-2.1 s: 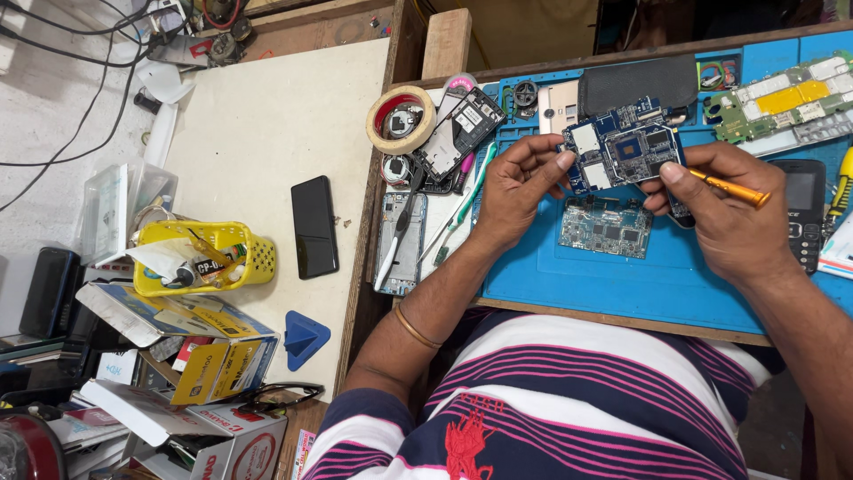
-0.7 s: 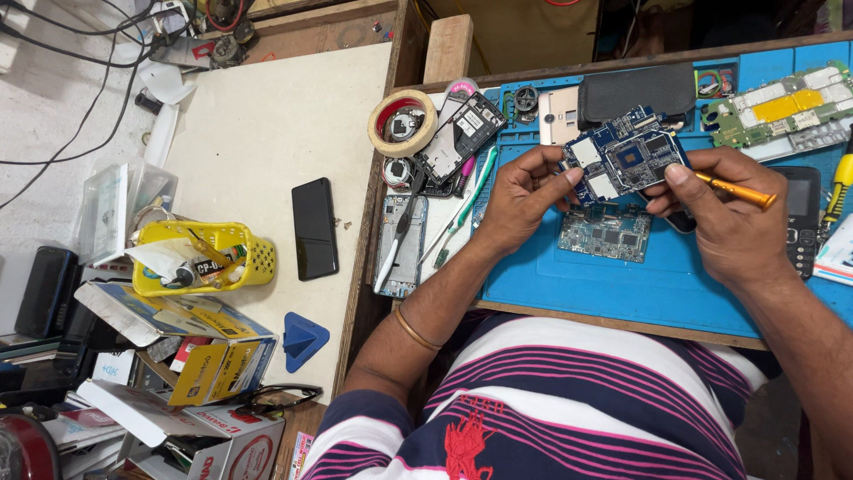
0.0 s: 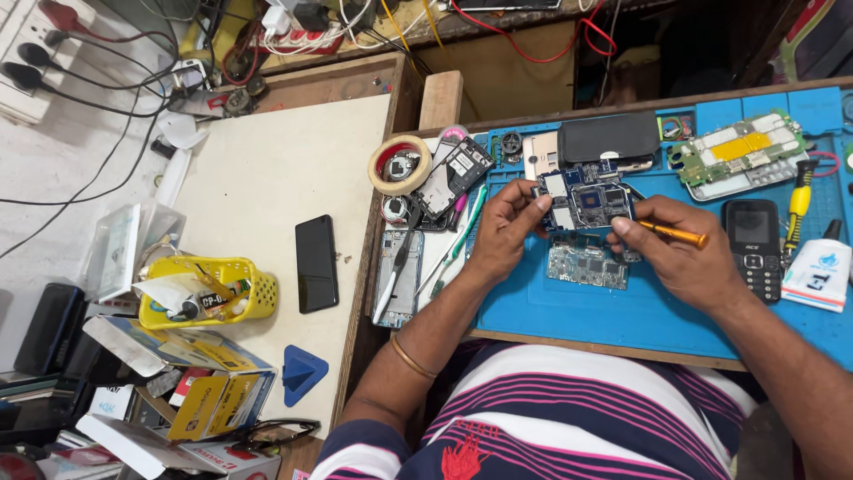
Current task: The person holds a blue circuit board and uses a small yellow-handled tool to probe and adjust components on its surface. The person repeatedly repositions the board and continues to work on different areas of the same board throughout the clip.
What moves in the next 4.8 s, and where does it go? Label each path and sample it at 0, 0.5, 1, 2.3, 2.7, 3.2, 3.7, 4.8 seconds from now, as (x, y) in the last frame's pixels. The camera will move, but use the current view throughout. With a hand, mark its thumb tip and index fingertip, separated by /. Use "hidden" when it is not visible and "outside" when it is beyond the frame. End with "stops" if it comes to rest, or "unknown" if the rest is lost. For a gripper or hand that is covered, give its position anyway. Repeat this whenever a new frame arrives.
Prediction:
small yellow-orange screwdriver: (673, 232) (683, 233) (675, 235) (680, 233) (686, 233) (686, 233) (683, 233) (695, 228)
left hand: (546, 199)/(550, 199) (548, 200)/(554, 189) (542, 201)/(549, 193) (542, 201)/(544, 181) (547, 201)/(550, 197) (545, 203)/(548, 196) (544, 203)/(549, 195) (575, 247)/(545, 178)
right hand: (619, 228)/(614, 227) (630, 221)/(621, 221) (623, 226)/(615, 225) (627, 222)/(617, 226) (633, 218)/(623, 221) (632, 218)/(622, 221) (630, 220)/(621, 223) (646, 205)/(624, 228)

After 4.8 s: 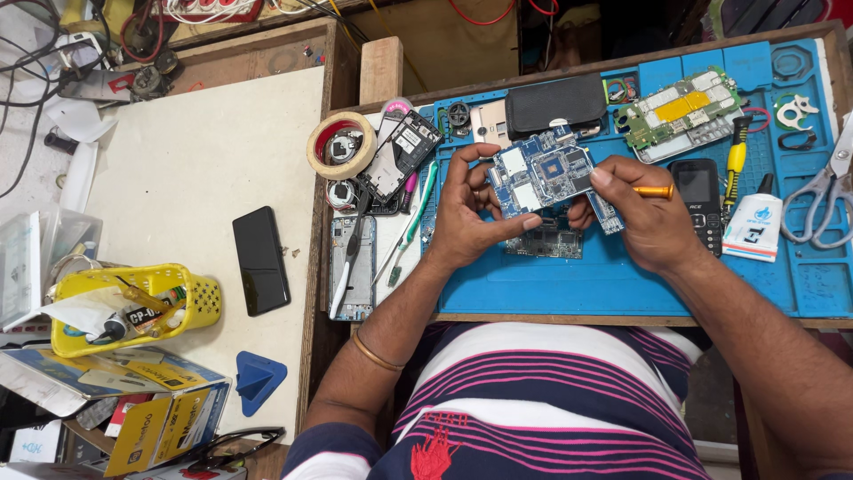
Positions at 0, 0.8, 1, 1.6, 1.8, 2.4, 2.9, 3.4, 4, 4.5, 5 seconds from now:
small yellow-orange screwdriver: (645, 191) (634, 194) (643, 191) (628, 204) (630, 202) (637, 199) (634, 199) (632, 198) (631, 198) (615, 208) (613, 209)
left hand: (532, 219)/(497, 149) (515, 204)/(484, 145) (522, 200)/(495, 136) (500, 177)/(495, 137) (499, 178)/(495, 138) (496, 174)/(500, 148) (499, 171)/(500, 148) (499, 168)/(501, 146) (500, 166)/(502, 144) (495, 163)/(502, 168) (494, 164)/(502, 168)
right hand: (597, 171)/(578, 196) (591, 178)/(570, 195) (593, 176)/(578, 194) (578, 196)/(571, 202) (580, 192)/(573, 200) (585, 186)/(578, 194) (582, 187)/(577, 194) (582, 187)/(573, 196) (582, 187)/(572, 195) (569, 205)/(566, 209) (566, 206)/(565, 210)

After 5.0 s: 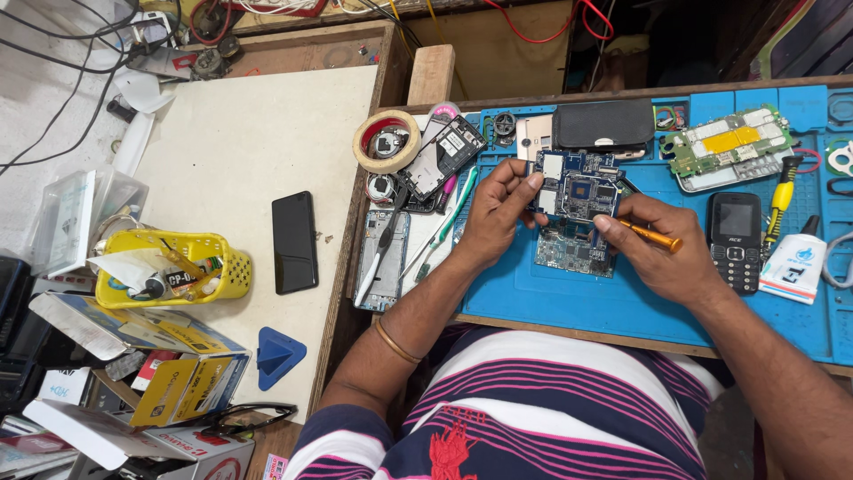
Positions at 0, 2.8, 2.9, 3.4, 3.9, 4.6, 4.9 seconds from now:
blue circuit board: (574, 188) (588, 186) (594, 183) (596, 185) (595, 177) (599, 168) (595, 168)
small yellow-orange screwdriver: (648, 235) (677, 230) (681, 230) (676, 234) (675, 223) (682, 214) (679, 213)
right hand: (601, 226)/(598, 231) (629, 206)/(616, 220) (633, 205)/(620, 219) (630, 210)/(622, 219) (627, 198)/(618, 208) (631, 193)/(626, 202) (627, 192)/(620, 198)

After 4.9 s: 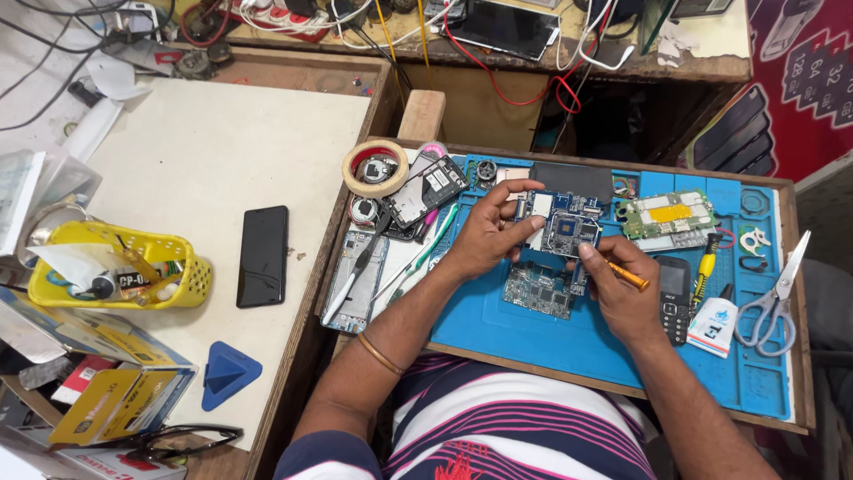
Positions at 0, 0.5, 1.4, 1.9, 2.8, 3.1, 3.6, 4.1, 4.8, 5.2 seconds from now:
left hand: (540, 224)/(541, 187) (533, 219)/(539, 181) (527, 214)/(534, 195) (527, 211)/(534, 206) (523, 212)/(529, 212) stops

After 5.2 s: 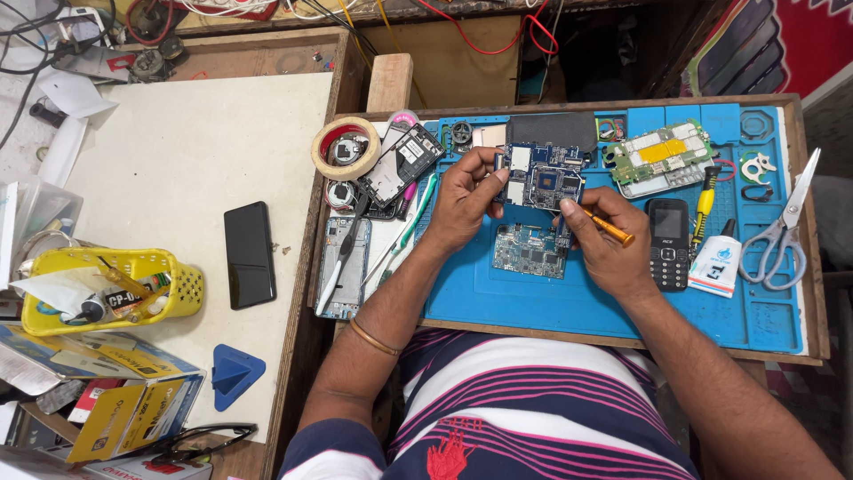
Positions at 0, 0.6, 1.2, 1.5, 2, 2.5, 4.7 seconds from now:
blue circuit board: (541, 177) (555, 170) (559, 170) (556, 171) (546, 180) (541, 182) (568, 164)
small yellow-orange screwdriver: (608, 227) (628, 218) (633, 219) (634, 220) (614, 228) (613, 228) (648, 218)
left hand: (503, 172)/(510, 167) (509, 177)/(508, 134) (510, 180)/(512, 139) (509, 180)/(511, 141) (508, 165)/(510, 154) (502, 162)/(508, 164) (451, 51)/(425, 23)
right hand: (566, 208)/(564, 209) (584, 193)/(580, 201) (589, 194)/(584, 201) (589, 196)/(585, 202) (572, 206)/(572, 205) (570, 207)/(569, 205) (604, 190)/(601, 197)

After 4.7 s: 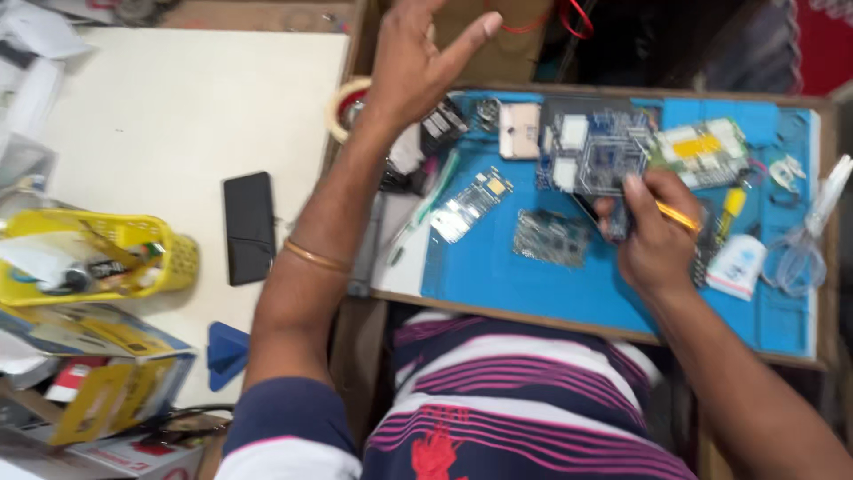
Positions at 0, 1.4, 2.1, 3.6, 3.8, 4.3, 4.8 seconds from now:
blue circuit board: (597, 152) (579, 165) (575, 174) (585, 172) (581, 164) (587, 172) (582, 180)
small yellow-orange screwdriver: (674, 213) (655, 217) (660, 198) (657, 189) (662, 187) (655, 210) (654, 219)
left hand: (500, 19)/outside (533, 166)/(533, 159) (540, 164)/(546, 152) (549, 177)/(546, 139) (543, 171)/(535, 129) (539, 178)/(534, 137) (538, 178)/(539, 155)
right hand: (633, 182)/(627, 189) (613, 187)/(608, 192) (626, 174)/(619, 171) (618, 171)/(616, 165) (625, 166)/(630, 148) (632, 177)/(632, 161) (614, 187)/(623, 180)

